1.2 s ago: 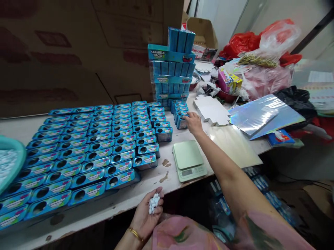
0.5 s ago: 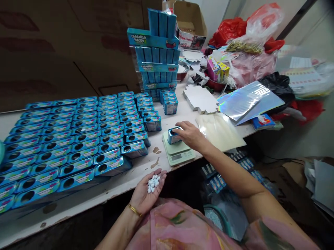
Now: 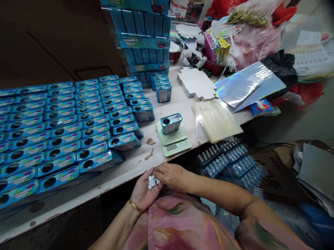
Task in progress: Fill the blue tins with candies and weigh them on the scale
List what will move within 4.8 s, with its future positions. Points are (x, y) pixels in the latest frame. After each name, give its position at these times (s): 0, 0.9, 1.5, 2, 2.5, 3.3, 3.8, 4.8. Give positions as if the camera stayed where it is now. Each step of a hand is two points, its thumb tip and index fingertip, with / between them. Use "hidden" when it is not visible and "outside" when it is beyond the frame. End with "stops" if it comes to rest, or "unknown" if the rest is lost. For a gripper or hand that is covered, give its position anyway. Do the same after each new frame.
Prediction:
blue candy tin: (171, 124) (171, 124) (171, 124) (171, 124) (171, 124) (143, 114) stops
blue candy tin: (164, 93) (164, 93) (164, 93) (164, 93) (164, 93) (164, 93) (165, 101) (172, 124)
handful of white candies: (153, 181) (153, 178) (148, 171) (154, 164) (150, 160) (130, 175) (133, 176) (152, 176)
left hand: (154, 169)/(155, 168) (154, 168)/(158, 166) (149, 162)/(154, 156) (153, 154)/(159, 148) (150, 151)/(156, 146) (130, 166)/(135, 159) (134, 166)/(139, 160) (153, 167)/(159, 162)
right hand: (160, 179)/(157, 177) (180, 145)/(176, 140) (179, 128)/(181, 118) (161, 163)/(159, 161) (171, 130)/(165, 127) (148, 111)/(143, 103) (168, 98)/(166, 98) (180, 150)/(175, 147)

